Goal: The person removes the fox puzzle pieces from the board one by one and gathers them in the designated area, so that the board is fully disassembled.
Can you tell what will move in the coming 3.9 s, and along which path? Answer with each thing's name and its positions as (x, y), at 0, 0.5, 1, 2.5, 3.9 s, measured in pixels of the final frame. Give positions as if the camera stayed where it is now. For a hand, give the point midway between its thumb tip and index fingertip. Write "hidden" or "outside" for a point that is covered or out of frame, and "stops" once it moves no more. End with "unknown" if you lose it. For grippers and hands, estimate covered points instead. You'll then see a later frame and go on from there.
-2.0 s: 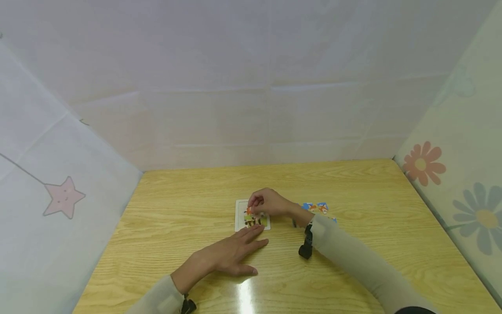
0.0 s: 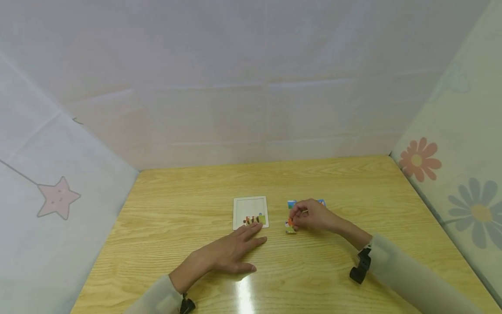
orange and green puzzle piece: (290, 227) (298, 230) (300, 234) stops
right hand: (282, 222) (291, 226) (292, 228) (278, 220) (244, 208)

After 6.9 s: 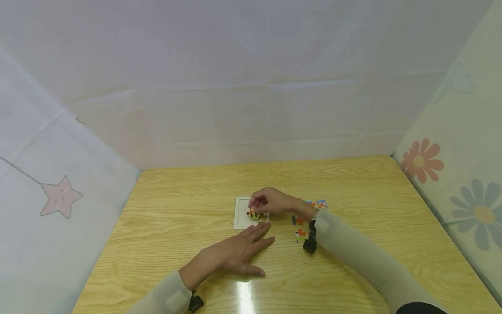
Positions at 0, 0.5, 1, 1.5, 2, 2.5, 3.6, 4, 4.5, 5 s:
fox legs puzzle piece: (254, 215) (262, 214) (273, 216) (286, 219) (300, 225) (312, 232) (316, 235) stops
right hand: (243, 210) (251, 210) (262, 211) (275, 215) (289, 220) (301, 227) (306, 232) (305, 232) (305, 232) (298, 224)

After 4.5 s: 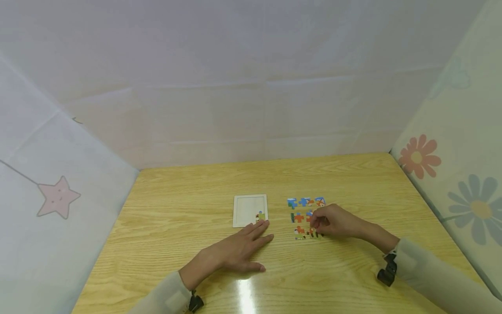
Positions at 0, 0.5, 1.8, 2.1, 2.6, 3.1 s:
right hand: (304, 229) (296, 221) (251, 209) (252, 210) stops

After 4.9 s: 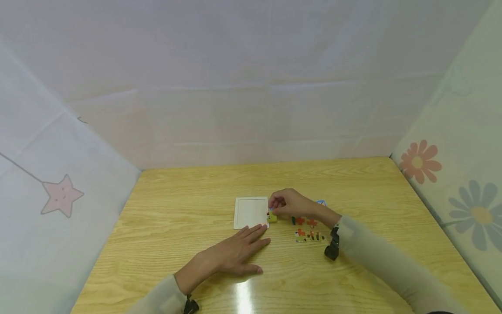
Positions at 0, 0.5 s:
yellow-green corner puzzle piece: (272, 217) (284, 218)
right hand: (261, 211) (274, 212)

